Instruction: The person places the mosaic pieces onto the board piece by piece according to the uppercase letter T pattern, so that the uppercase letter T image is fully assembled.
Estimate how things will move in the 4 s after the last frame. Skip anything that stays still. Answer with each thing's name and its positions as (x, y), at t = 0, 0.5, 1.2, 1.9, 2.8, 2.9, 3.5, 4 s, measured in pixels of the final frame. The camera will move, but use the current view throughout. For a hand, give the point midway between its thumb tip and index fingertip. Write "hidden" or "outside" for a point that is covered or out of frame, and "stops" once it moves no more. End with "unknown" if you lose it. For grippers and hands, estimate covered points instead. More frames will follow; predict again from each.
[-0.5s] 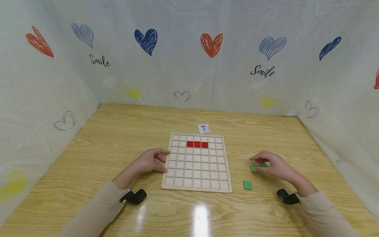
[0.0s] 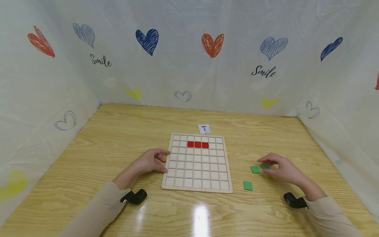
green square tile: (265, 167) (265, 167) (264, 167) (257, 163) (241, 156) (239, 155) (227, 151) (219, 149)
right hand: (261, 168) (266, 168) (263, 169) (256, 165) (239, 159) (238, 158) (225, 153) (217, 151)

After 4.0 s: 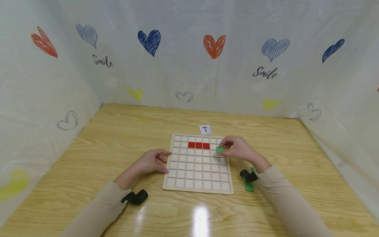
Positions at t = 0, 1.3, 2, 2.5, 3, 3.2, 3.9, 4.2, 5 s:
green square tile: (220, 150) (201, 151) stops
right hand: (218, 152) (198, 154) (196, 154) (198, 155) (205, 158) (208, 160) (225, 164) (231, 166) (249, 171)

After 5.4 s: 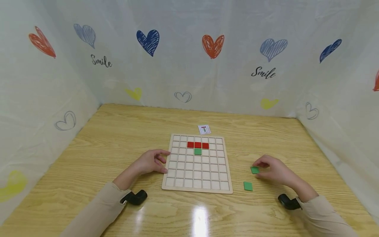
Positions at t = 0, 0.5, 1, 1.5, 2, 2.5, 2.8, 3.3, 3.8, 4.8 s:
green square tile: (255, 170) (255, 170) (253, 169) (247, 165) (238, 162) (230, 158) (224, 157) (215, 155) (206, 155) (198, 159)
right hand: (253, 172) (253, 172) (252, 171) (246, 168) (237, 164) (229, 161) (223, 160) (213, 158) (203, 158) (195, 162)

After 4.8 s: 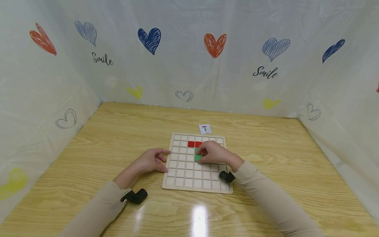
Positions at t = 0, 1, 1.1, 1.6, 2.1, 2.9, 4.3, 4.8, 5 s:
green square tile: (249, 186) (249, 186) (249, 186) (249, 186) (249, 186) (249, 186) (248, 185) (244, 180) (240, 177)
right hand: (195, 161) (196, 161) (198, 160) (206, 161) (218, 163) (235, 169) (246, 188) (242, 183) (239, 180)

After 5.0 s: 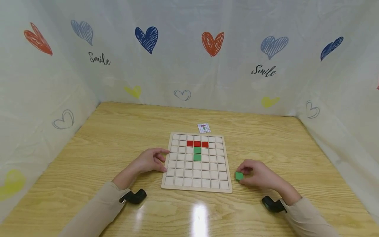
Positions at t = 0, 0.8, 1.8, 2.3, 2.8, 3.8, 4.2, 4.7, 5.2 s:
green square tile: (239, 176) (225, 169) (206, 163) (198, 163) stops
right hand: (238, 179) (224, 171) (204, 167) (195, 166) (194, 168) (200, 165) (207, 164) (202, 165) (193, 167)

